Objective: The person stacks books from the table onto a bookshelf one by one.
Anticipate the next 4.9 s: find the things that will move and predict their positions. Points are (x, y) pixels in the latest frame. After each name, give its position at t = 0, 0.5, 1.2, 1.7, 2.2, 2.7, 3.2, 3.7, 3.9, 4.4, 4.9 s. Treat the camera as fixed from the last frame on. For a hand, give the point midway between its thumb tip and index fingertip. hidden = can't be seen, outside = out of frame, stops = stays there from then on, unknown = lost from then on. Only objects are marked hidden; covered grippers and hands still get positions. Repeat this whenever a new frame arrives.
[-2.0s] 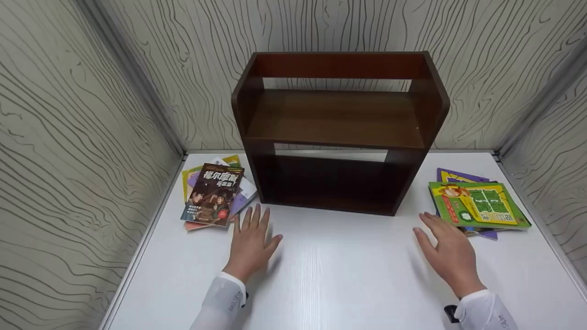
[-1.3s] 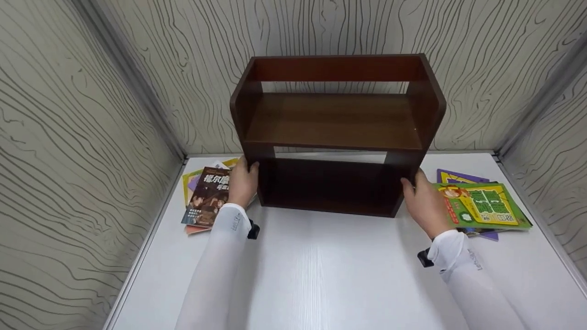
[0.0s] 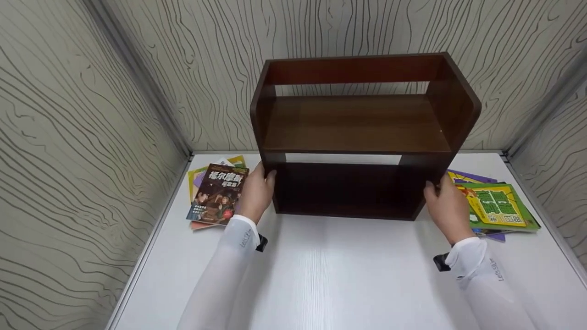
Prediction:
green and yellow book: (487, 206) (487, 206) (487, 206) (487, 206) (487, 206) (487, 206) (486, 208) (480, 221) (480, 222) (471, 233) (451, 249)
left hand: (281, 173) (282, 177) (282, 178) (283, 200) (345, 267) (404, 299) (413, 302) (408, 298) unknown
right hand: (436, 187) (439, 190) (439, 190) (440, 208) (467, 224) (485, 221) (475, 226) (477, 240) (491, 231) (485, 243) (463, 262)

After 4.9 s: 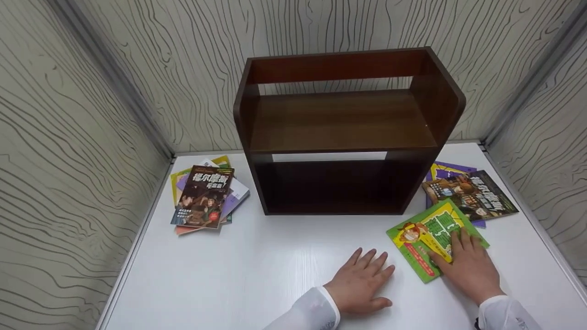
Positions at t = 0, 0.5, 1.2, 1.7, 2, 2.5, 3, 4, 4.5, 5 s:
green and yellow book: (437, 238) (410, 249) (371, 247) (351, 245) (342, 243) (340, 243) (341, 242) (341, 239) stops
left hand: (400, 292) (393, 289) (354, 268) (332, 261) (323, 259) (320, 258) (312, 260) (308, 252) stops
right hand: (448, 250) (424, 260) (408, 264) unknown

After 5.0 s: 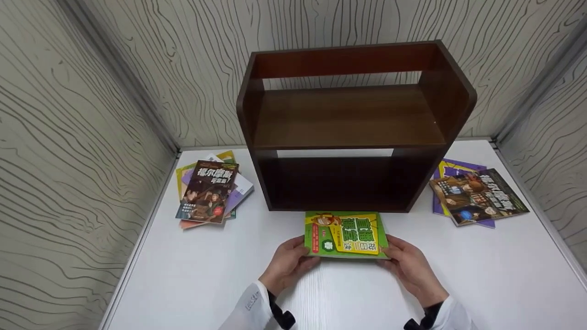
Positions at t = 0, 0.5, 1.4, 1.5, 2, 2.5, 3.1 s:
green and yellow book: (345, 234) (348, 227) (356, 204) (356, 201) (359, 180) (363, 151) (352, 106)
left hand: (315, 250) (314, 246) (310, 227) (309, 224) (304, 205) (301, 177) (302, 132)
right hand: (391, 249) (397, 242) (419, 221) (421, 219) (431, 201) (440, 176) (419, 129)

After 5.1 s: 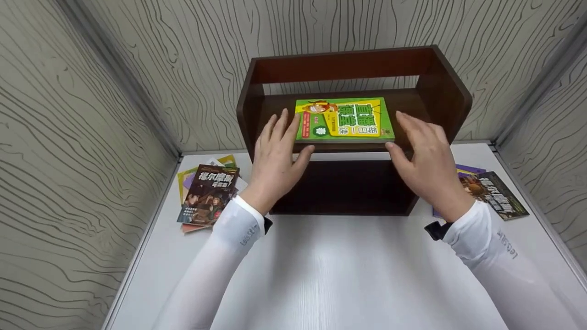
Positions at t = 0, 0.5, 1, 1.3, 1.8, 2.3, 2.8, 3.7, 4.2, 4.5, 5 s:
dark illustrated detective book with blue badge: (480, 198) (480, 198) (480, 198) (480, 198) (480, 198) (480, 198) (480, 198) (478, 199) (475, 203) (471, 214) (469, 217)
left hand: (314, 139) (326, 192) unknown
right hand: (398, 137) (384, 181) (383, 221) (386, 239) (390, 249) (398, 249) (444, 233) (477, 216) (471, 226) (469, 237) (492, 227)

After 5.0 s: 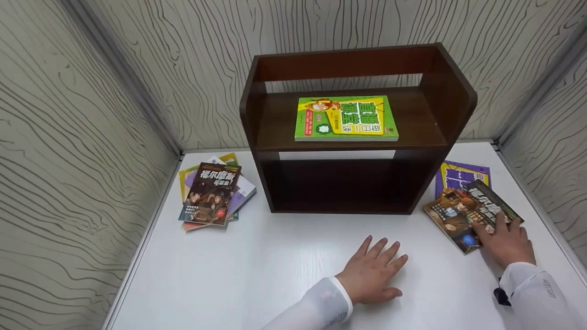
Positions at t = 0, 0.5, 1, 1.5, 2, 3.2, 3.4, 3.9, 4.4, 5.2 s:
dark illustrated detective book with blue badge: (472, 215) (462, 231) (436, 245) (429, 246) (399, 246) (351, 244) (345, 244) stops
left hand: (411, 282) (417, 288) (421, 300) (426, 309) (389, 291) (334, 268) (327, 267) (321, 263) (312, 261) (304, 258)
right hand: (495, 226) (483, 241) (464, 254) (463, 256) (438, 266) (390, 266) (384, 266) (383, 260) (392, 260) (399, 260)

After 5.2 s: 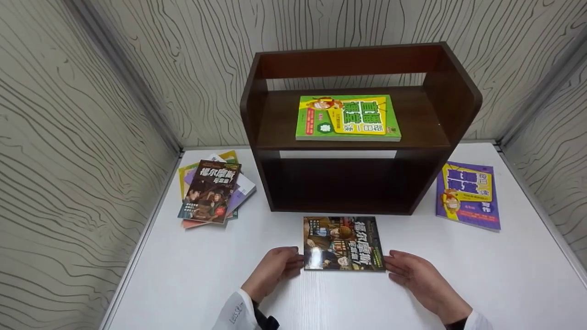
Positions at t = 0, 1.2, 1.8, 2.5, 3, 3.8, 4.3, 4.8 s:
dark illustrated detective book with blue badge: (343, 243) (340, 238) (343, 238) (344, 238) (347, 237) (352, 222) (356, 215) (359, 204)
left hand: (304, 257) (310, 256) (312, 256) (313, 256) (314, 254) (313, 245) (313, 239) (310, 231)
right hand: (399, 260) (393, 256) (386, 257) (390, 257) (393, 256) (405, 241) (415, 234) (425, 225)

